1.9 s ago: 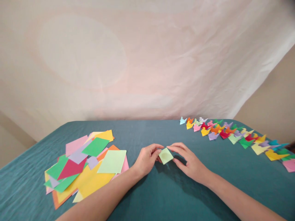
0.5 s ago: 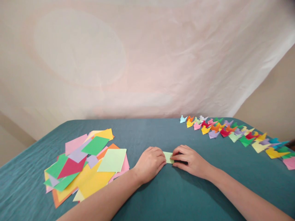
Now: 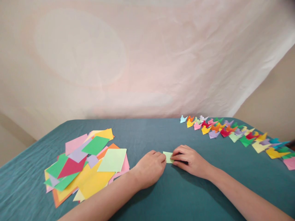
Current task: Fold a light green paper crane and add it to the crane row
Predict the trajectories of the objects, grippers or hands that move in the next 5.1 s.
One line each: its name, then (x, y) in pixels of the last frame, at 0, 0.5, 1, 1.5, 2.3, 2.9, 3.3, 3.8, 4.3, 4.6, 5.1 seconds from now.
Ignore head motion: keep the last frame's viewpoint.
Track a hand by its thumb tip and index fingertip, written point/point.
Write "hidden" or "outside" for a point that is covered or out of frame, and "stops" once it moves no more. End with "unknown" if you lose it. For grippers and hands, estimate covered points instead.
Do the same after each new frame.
left hand: (163, 167)/(164, 166) (163, 168)/(165, 167) (162, 169)/(165, 167) (162, 172)/(168, 165) (168, 179)/(171, 164) (169, 180)/(170, 164) stops
right hand: (175, 163)/(171, 162) (173, 159)/(173, 161) (172, 158)/(173, 160) (172, 156)/(173, 160) (173, 155)/(172, 158) (172, 155)/(172, 158) (172, 155)/(172, 157) (179, 162)/(171, 160) (177, 166)/(168, 160) stops

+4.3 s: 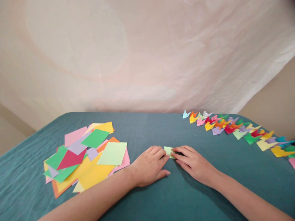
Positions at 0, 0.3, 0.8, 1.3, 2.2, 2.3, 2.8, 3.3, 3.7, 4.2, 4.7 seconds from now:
left hand: (171, 175)/(171, 159) (171, 176)/(170, 159) (172, 175)/(171, 159) (173, 173)/(172, 157) (171, 170)/(172, 158) (171, 170)/(172, 158) (170, 168)/(170, 157) (167, 169)/(166, 159) (163, 159)/(167, 156) (168, 165)/(170, 159) (167, 166)/(169, 161)

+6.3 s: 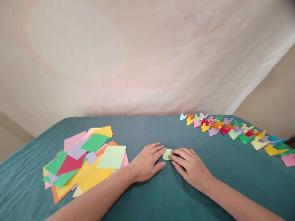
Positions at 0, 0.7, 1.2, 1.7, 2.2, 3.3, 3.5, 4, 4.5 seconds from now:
small folded light green paper: (168, 154) (169, 158) (166, 159) stops
left hand: (165, 164)/(168, 151) (162, 163)/(169, 157) (164, 163)/(167, 159) (165, 162)/(165, 162) (166, 161)/(166, 162) (165, 156)/(165, 158) (166, 156)/(165, 159) (163, 169)/(165, 160) (174, 181)/(166, 159)
right hand: (175, 162)/(169, 158) (173, 165)/(169, 159) (171, 165)/(166, 162) (171, 162)/(164, 161) (170, 162)/(165, 160) (181, 183)/(167, 161) stops

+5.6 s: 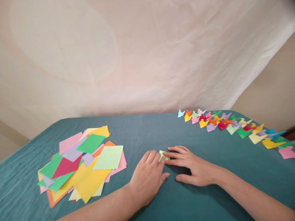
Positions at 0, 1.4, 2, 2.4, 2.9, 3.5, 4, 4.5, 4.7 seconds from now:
left hand: (169, 175)/(167, 158) (164, 156)/(166, 152) (164, 155)/(167, 151) (164, 155)/(168, 151) (164, 154)/(166, 150) (168, 175)/(165, 158) (170, 176)/(165, 159) stops

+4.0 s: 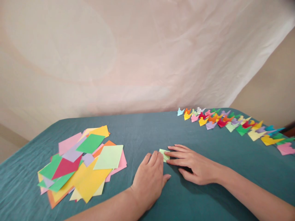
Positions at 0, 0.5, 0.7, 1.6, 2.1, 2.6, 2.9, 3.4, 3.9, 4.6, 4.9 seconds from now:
left hand: (170, 175)/(165, 157) (171, 175)/(165, 157) (171, 174)/(165, 157) (167, 170)/(163, 155) (167, 170)/(163, 155) (169, 174)/(165, 157) (169, 174)/(165, 158) (166, 167)/(163, 153) (170, 172)/(165, 153) (168, 169)/(164, 151) (167, 168)/(164, 149)
right hand: (184, 171)/(165, 163) (180, 169)/(165, 164) (176, 168)/(166, 165) (170, 173)/(162, 160) (175, 176)/(165, 164) stops

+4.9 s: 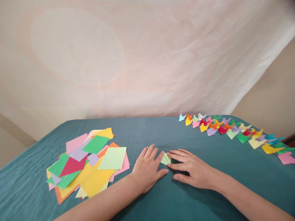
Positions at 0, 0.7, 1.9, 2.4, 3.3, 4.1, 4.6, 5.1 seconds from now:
left hand: (169, 170)/(165, 153) (164, 163)/(169, 154) (165, 164)/(169, 155) (166, 165)/(168, 151) (163, 160)/(167, 148) (159, 155)/(161, 157) (161, 160)/(162, 161) (162, 160)/(162, 161)
right hand: (176, 179)/(167, 168) (177, 181)/(166, 167) (178, 171)/(172, 172) (171, 160)/(171, 156) (168, 159)/(169, 160) (169, 160)/(165, 161) (166, 159)/(166, 162) (169, 158)/(169, 161)

